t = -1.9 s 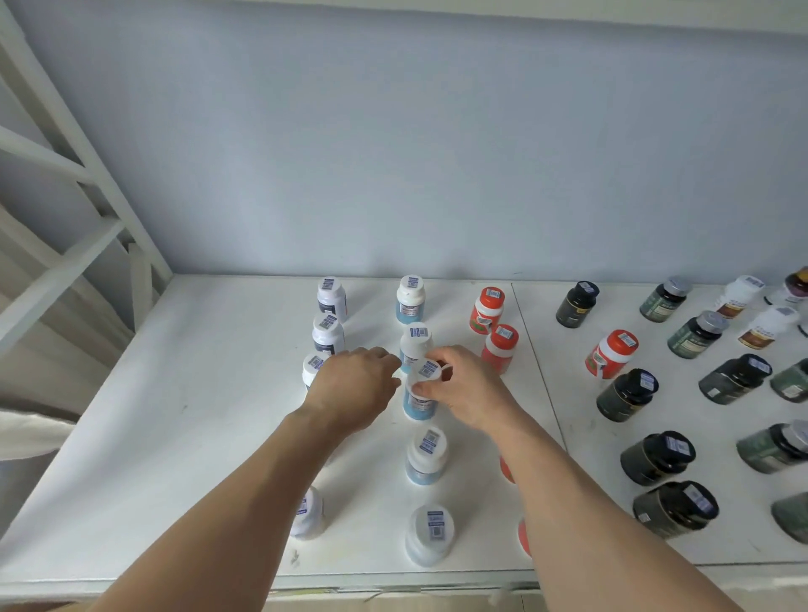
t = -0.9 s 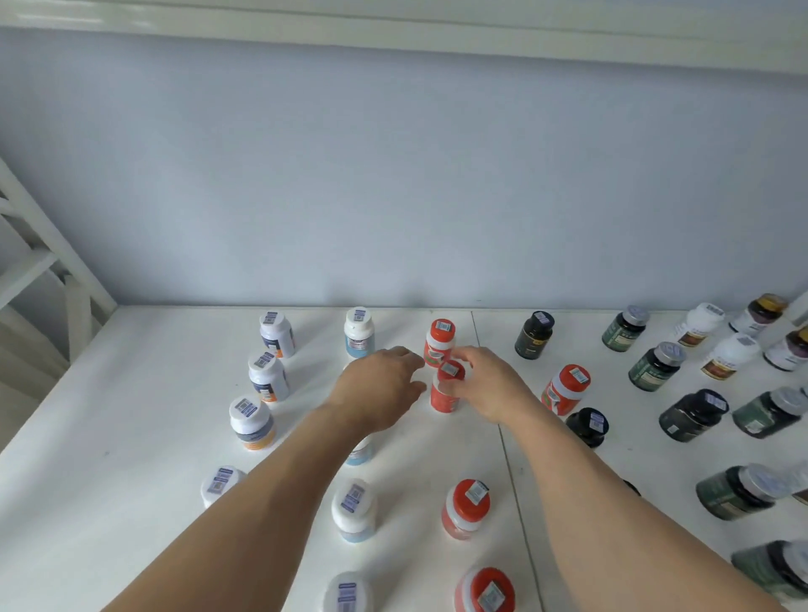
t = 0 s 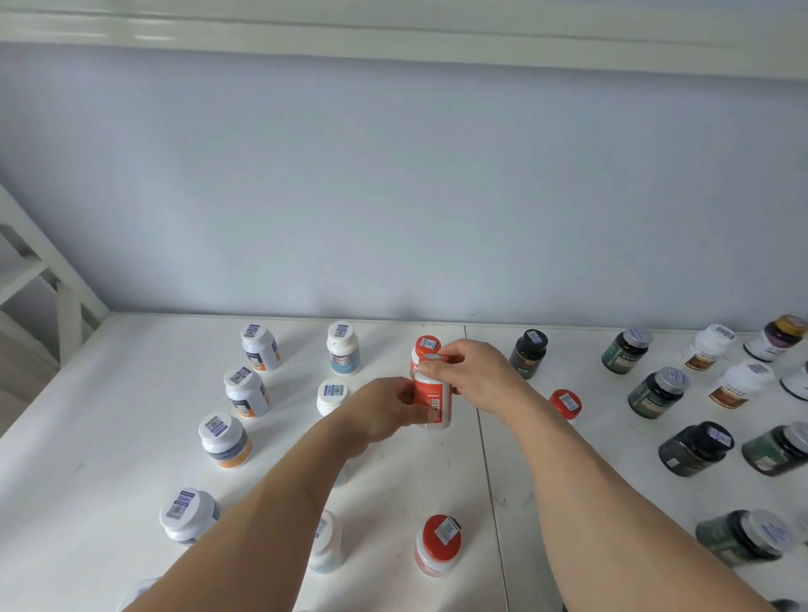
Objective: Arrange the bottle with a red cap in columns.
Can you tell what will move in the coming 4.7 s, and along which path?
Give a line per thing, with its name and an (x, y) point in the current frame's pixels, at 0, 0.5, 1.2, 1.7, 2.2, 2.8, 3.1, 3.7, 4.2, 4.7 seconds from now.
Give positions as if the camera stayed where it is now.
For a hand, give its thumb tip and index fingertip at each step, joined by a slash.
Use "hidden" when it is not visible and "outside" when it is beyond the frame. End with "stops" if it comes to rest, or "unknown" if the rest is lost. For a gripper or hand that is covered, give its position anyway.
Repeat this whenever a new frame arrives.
red-capped bottle: (433, 392) (432, 398) (428, 410) stops
red-capped bottle: (427, 347) (427, 347) (427, 347) (426, 349) (432, 332) (427, 344) (422, 352) stops
left hand: (439, 415)/(433, 400) (419, 412)/(411, 379) (408, 387)/(403, 358) (420, 363)/(403, 334) (438, 347)/(435, 339) (407, 356)/(402, 341) (402, 357)/(399, 344) (425, 357)/(425, 345) (500, 499)/(489, 462) outside
right hand: (418, 365)/(430, 364) (417, 387)/(425, 369) (432, 362)/(443, 339) (417, 340)/(424, 326) (421, 297)/(431, 307) (414, 337)/(425, 322) (412, 352)/(422, 332) (441, 361)/(441, 355) (529, 484)/(522, 457) outside

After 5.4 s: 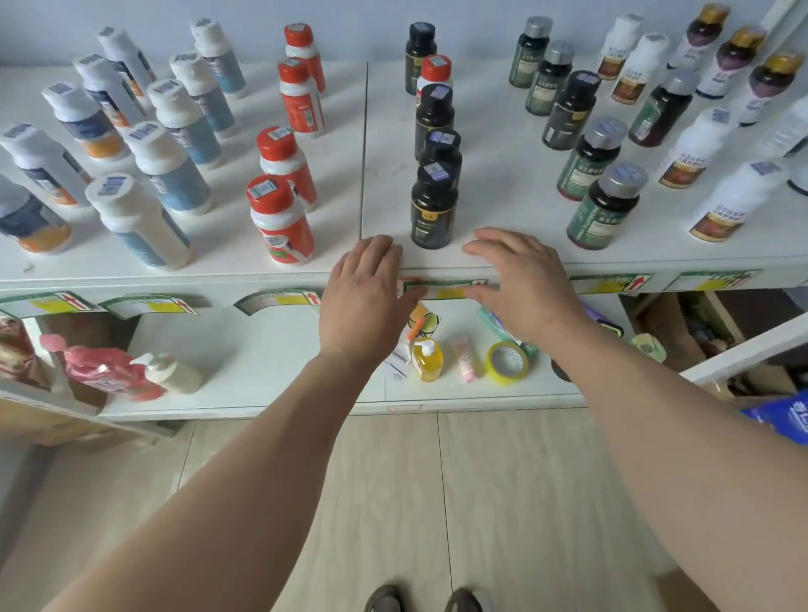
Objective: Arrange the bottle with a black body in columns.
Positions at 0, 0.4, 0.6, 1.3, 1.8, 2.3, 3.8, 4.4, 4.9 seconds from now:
black bottle with gold label: (433, 206) (433, 206) (433, 206) (443, 189) (463, 184) (451, 202) (447, 225) stops
black bottle with gold label: (441, 149) (441, 149) (441, 149) (441, 149) (441, 149) (441, 149) (446, 124) (440, 148) (440, 168)
left hand: (419, 288)/(391, 251) (419, 283)/(395, 242) (425, 269)/(396, 227) (449, 224)/(437, 199) (466, 214)/(461, 191) (439, 225)/(427, 186) (456, 141)/(445, 137) (434, 155)/(416, 135) (417, 139)/(402, 119)
right hand: (467, 286)/(466, 246) (466, 290)/(467, 247) (464, 244)/(477, 208) (420, 151)/(443, 160) (433, 121)/(465, 151) (439, 174)/(449, 159) (430, 71)/(436, 87) (433, 121)/(437, 106) (436, 103)/(446, 99)

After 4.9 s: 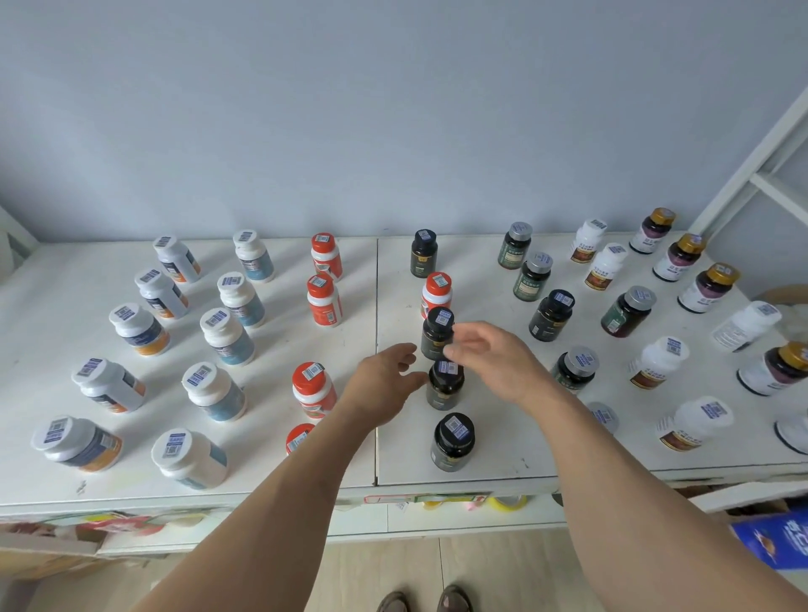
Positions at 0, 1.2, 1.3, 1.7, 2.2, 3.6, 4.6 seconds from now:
red-capped bottle: (437, 290) (437, 290) (437, 290) (437, 290) (437, 290) (431, 270) (422, 277)
black bottle with gold label: (437, 332) (440, 311) (440, 312) (443, 313) (438, 326) stops
left hand: (425, 370)/(412, 340) (440, 328)/(443, 314) (444, 326)/(444, 314) (445, 328)/(444, 315) (428, 336)/(420, 307) (438, 282)/(435, 269) (424, 302)/(424, 290)
right hand: (442, 352)/(448, 331) (429, 277)/(431, 279) (429, 277)/(431, 279) (432, 278)/(434, 280) (437, 328)/(432, 301) (423, 233)/(442, 252) (411, 251)/(411, 249)

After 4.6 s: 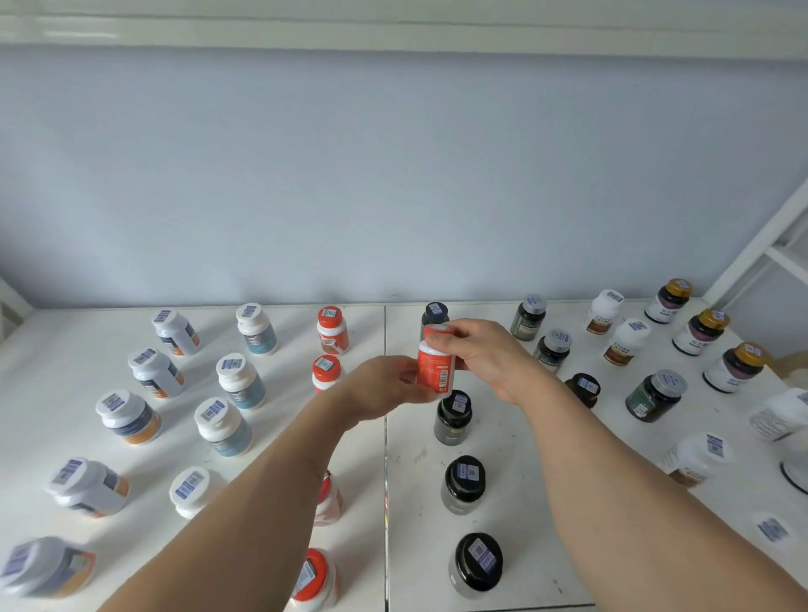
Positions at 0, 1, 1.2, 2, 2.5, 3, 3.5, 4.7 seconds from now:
red-capped bottle: (436, 361) (326, 420) (322, 424) stops
left hand: (440, 394)/(438, 377) (298, 411)/(302, 392) (296, 409)/(300, 391) (336, 393)/(338, 376) (408, 332)/(400, 316) (432, 337)/(411, 312) (449, 314)/(441, 315) (426, 334)/(418, 324)
right hand: (425, 338)/(425, 332) (304, 413)/(325, 384) (300, 417)/(324, 389) (356, 411)/(372, 375) (445, 314)/(449, 291) (428, 307)/(427, 297) (429, 274)/(433, 284) (439, 319)/(440, 295)

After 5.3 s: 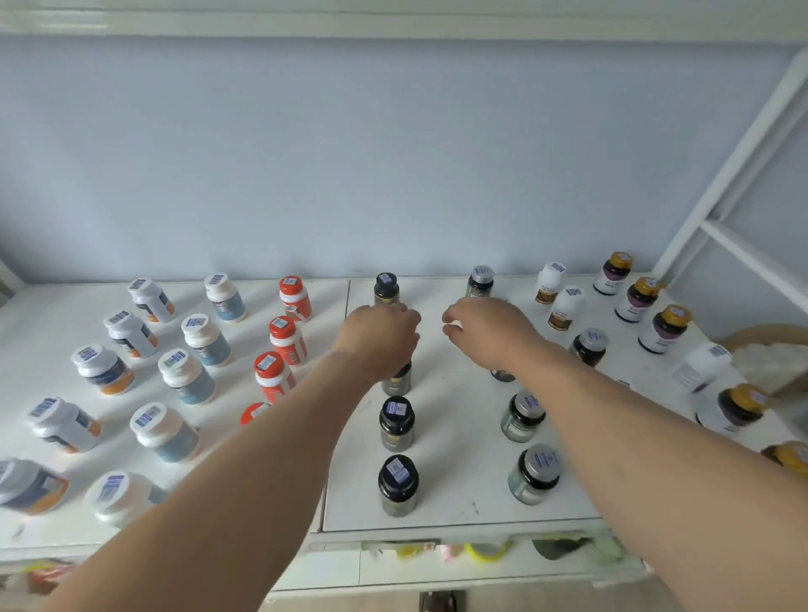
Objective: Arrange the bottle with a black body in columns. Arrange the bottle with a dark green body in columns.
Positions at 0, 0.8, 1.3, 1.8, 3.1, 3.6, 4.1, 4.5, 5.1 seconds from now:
dark green bottle with silver cap: (534, 473) (534, 473) (534, 473) (534, 473) (552, 477) (547, 466) (539, 477) stops
dark green bottle with silver cap: (523, 415) (523, 415) (523, 415) (523, 415) (523, 415) (523, 415) (523, 415) (523, 413) (521, 398)
left hand: (415, 326)/(409, 318) (526, 548)/(498, 487) (524, 536)/(489, 500) (512, 537)/(488, 501) (571, 521)/(555, 489) (554, 505)/(531, 468) (512, 473)/(500, 437) (507, 434)/(487, 403) (534, 424)/(526, 403)
right hand: (446, 320)/(444, 319) (582, 558)/(579, 503) (566, 533)/(583, 512) (573, 532)/(583, 512) (542, 453)/(541, 428) (543, 453)/(537, 421) (537, 490)/(532, 439) (527, 416)/(532, 377) (522, 376)/(516, 363)

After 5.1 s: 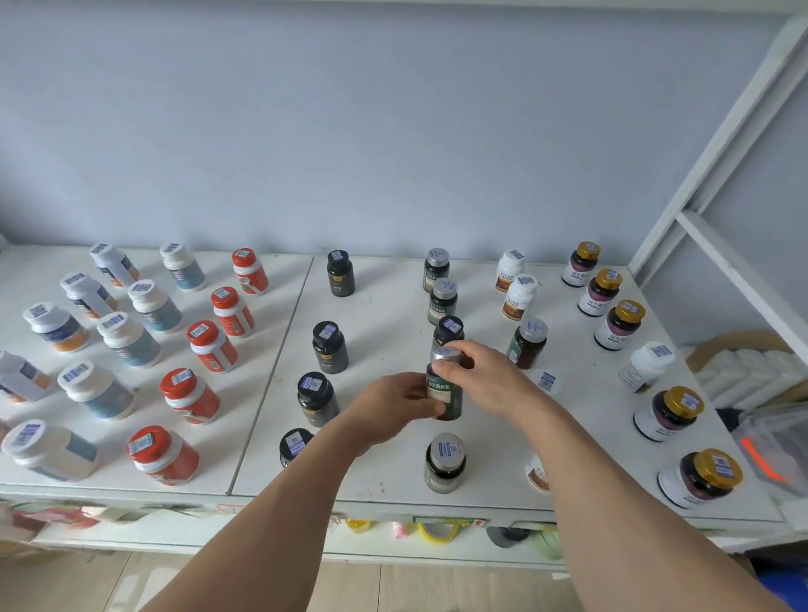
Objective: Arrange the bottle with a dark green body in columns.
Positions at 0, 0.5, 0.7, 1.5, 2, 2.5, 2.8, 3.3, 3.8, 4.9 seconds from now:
black bottle with gold label: (448, 332) (448, 332) (448, 332) (448, 332) (449, 338) (451, 334) (451, 330) (423, 315) (350, 296) hidden
dark green bottle with silver cap: (444, 384) (448, 385) (441, 394) (442, 411) stops
left hand: (444, 410)/(443, 388) (445, 410)/(443, 387) (427, 410)/(423, 377) (420, 374)/(420, 344) (438, 355)/(423, 323) (449, 353)/(448, 340) (451, 352)/(450, 338) (396, 314)/(389, 310) (329, 289)/(329, 283) (351, 276)/(352, 274)
right hand: (436, 361)/(439, 348) (437, 364)/(442, 348) (436, 389)/(439, 365) (452, 348)/(461, 325) (444, 330)/(446, 307) (437, 310)/(443, 313) (439, 307)/(446, 311) (415, 306)/(418, 295) (341, 289)/(348, 276) (370, 267)/(383, 254)

